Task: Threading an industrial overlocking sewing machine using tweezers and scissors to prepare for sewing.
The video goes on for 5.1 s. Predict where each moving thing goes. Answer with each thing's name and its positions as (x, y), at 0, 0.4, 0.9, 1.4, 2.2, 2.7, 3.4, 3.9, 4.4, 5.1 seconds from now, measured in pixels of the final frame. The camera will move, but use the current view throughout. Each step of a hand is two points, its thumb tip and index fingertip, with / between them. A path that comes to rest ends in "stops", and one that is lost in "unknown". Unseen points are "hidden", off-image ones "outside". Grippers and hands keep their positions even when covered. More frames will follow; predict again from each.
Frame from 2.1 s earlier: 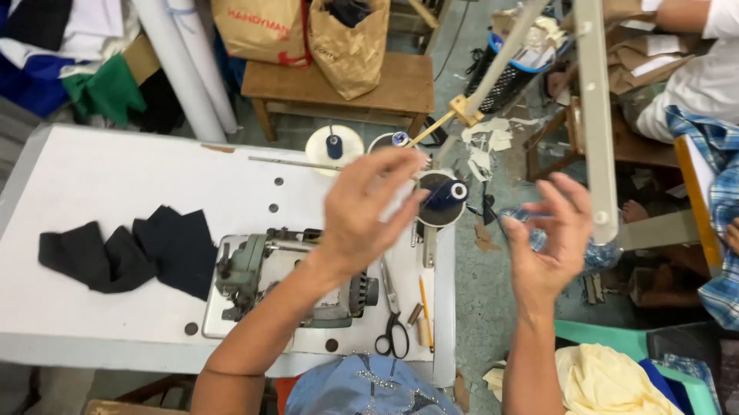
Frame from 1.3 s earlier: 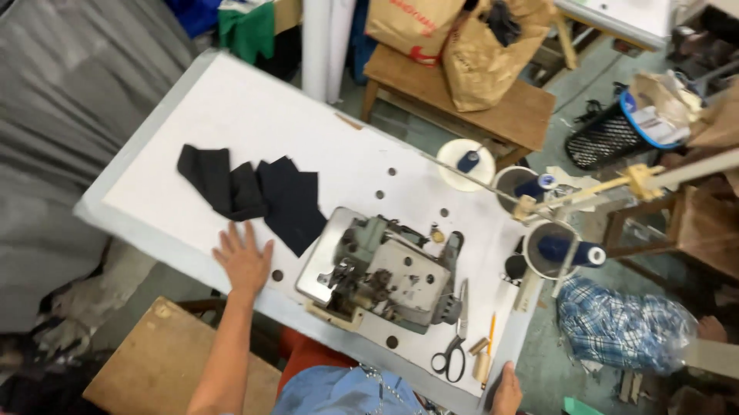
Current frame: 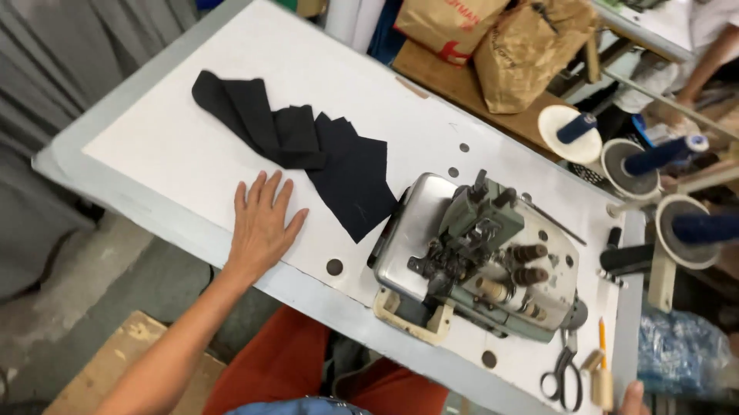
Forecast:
large black-handled scissors: (568, 349) (568, 349) (568, 349) (568, 349) (568, 349) (568, 349) (568, 349) (568, 349) (574, 357) outside
left hand: (305, 210)/(290, 184) (303, 207)/(291, 183) (297, 205)/(290, 188) (293, 207)/(295, 191) (477, 255)/(463, 235) (468, 249)/(470, 244) (460, 254)/(461, 257) (412, 296)/(410, 301) (418, 301)/(421, 308) (413, 268)/(417, 275)
right hand: (634, 372)/(615, 399) (629, 373)/(616, 399) (633, 373)/(616, 406) (631, 382)/(627, 394) (630, 383)/(621, 398) (641, 401)/(635, 402) outside (553, 405)/(568, 397) (551, 380)/(561, 387) outside

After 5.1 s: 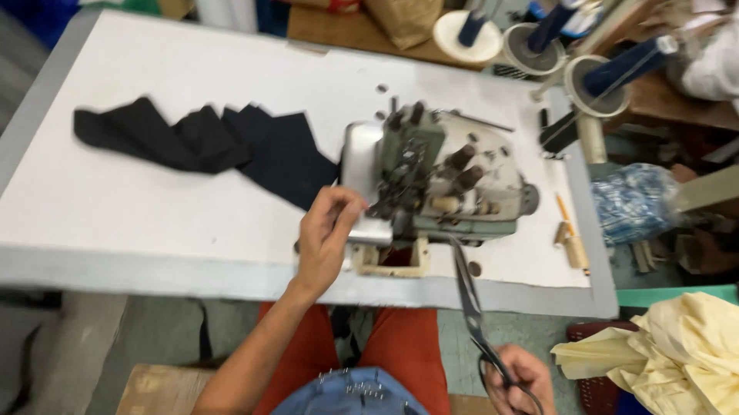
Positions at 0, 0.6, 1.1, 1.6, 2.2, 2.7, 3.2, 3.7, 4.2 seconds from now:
large black-handled scissors: (476, 326) (417, 285) (457, 317) (574, 323) (563, 255) (551, 252) (547, 252) (565, 279) (488, 325)
left hand: (354, 202)/(362, 208) (355, 202)/(363, 205) (413, 203)/(418, 209) (173, 378)/(179, 364) (328, 206)/(325, 198) (424, 184)/(439, 182) (315, 236)/(327, 245) (241, 253)/(246, 262) (413, 199)/(378, 202)
right hand: (511, 393)/(498, 382) (462, 313)/(438, 329) (495, 371)/(477, 365) (577, 366)/(557, 362) (533, 268)/(538, 291) (525, 269)/(531, 288) (523, 269)/(530, 289) (536, 304)/(541, 325) (484, 374)/(494, 368)

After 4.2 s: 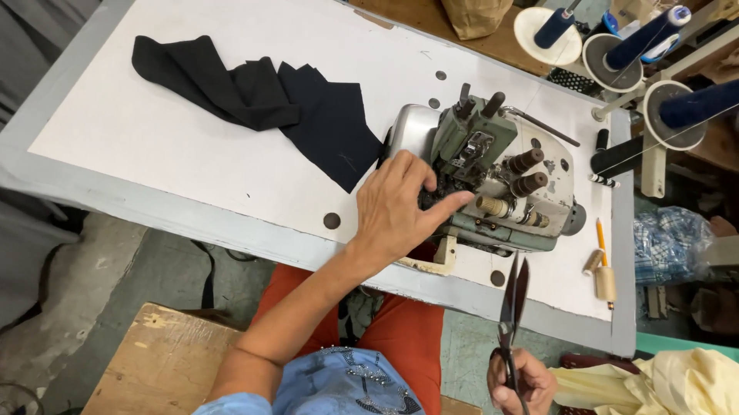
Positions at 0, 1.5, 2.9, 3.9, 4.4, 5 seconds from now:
large black-handled scissors: (506, 337) (496, 331) (423, 301) (417, 287) (535, 354) (574, 300)
left hand: (464, 194)/(425, 190) (480, 180)/(451, 182) (376, 241)/(368, 248) (372, 238)/(366, 242) (188, 248)/(191, 243) (195, 160)/(176, 127)
right hand: (493, 383)/(502, 380) (488, 376)/(492, 377) (438, 352)/(446, 350) (421, 335)/(442, 338) (550, 402)/(540, 398) (554, 322)/(565, 343)

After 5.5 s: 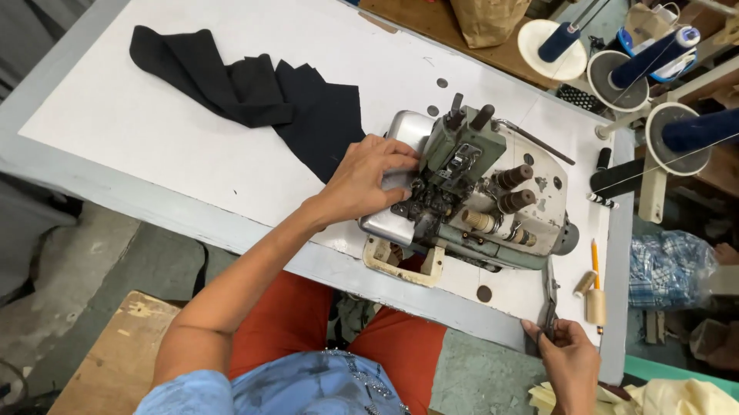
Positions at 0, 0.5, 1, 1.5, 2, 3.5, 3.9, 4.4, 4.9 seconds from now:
long thin beige thread strand: hidden (410, 180) (406, 163) (397, 157) (288, 103) (331, 158) (290, 142) stops
left hand: (409, 194)/(418, 170) (415, 186)/(410, 185) (373, 115)/(382, 125) (389, 120)/(388, 126) (143, 9)/(146, 13) (335, 85)/(333, 98) outside/(129, 9) (355, 203)/(350, 203) (390, 132)/(384, 160)
right hand: (527, 321)/(548, 335) (533, 333)/(549, 331) (535, 338)/(550, 332) (540, 335)/(554, 330) (542, 337)/(555, 331) (537, 338)/(550, 331) stops

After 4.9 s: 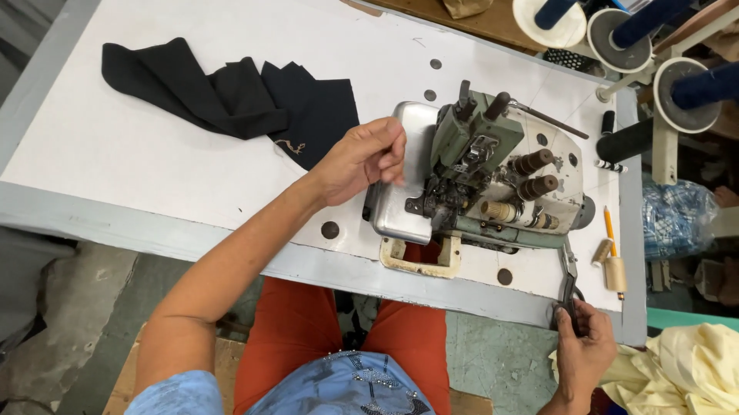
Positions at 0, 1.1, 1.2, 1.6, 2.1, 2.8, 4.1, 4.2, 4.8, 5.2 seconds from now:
large black-handled scissors: (569, 277) (570, 280) (571, 277) (575, 282) (593, 372) (499, 365) (426, 295) (423, 291) (398, 288) (391, 282)
long thin beige thread strand: (296, 149) (236, 140) (232, 139) (257, 164) (246, 169) (242, 174) (243, 168) (244, 169) (243, 180) (248, 180)
right hand: (562, 312)/(574, 303) (563, 312)/(576, 302) (565, 311)/(577, 301) (570, 308)/(579, 306) (573, 367)/(568, 355) (508, 398)/(507, 380) (455, 352)/(444, 341) (454, 349)/(441, 338) (423, 336)/(417, 332) (416, 336)/(415, 330)

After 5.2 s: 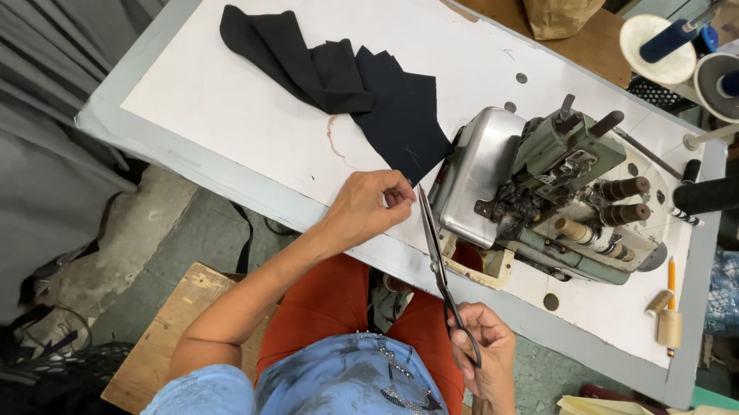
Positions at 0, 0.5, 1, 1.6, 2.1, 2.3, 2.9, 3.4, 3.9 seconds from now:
large black-handled scissors: (440, 274) (643, 408) (646, 352) (620, 305) (629, 297) stops
long thin beige thread strand: (335, 145) (364, 195) hidden hidden hidden hidden hidden hidden hidden
left hand: (401, 203)/(409, 204) (348, 192)/(350, 192) unknown
right hand: (456, 331)/(454, 325) outside (632, 390)/(637, 393) (597, 324)/(615, 324) (501, 263)/(515, 239) (496, 249)/(506, 223) (487, 253)/(491, 244) (511, 339)/(503, 314) (713, 314)/(705, 314)

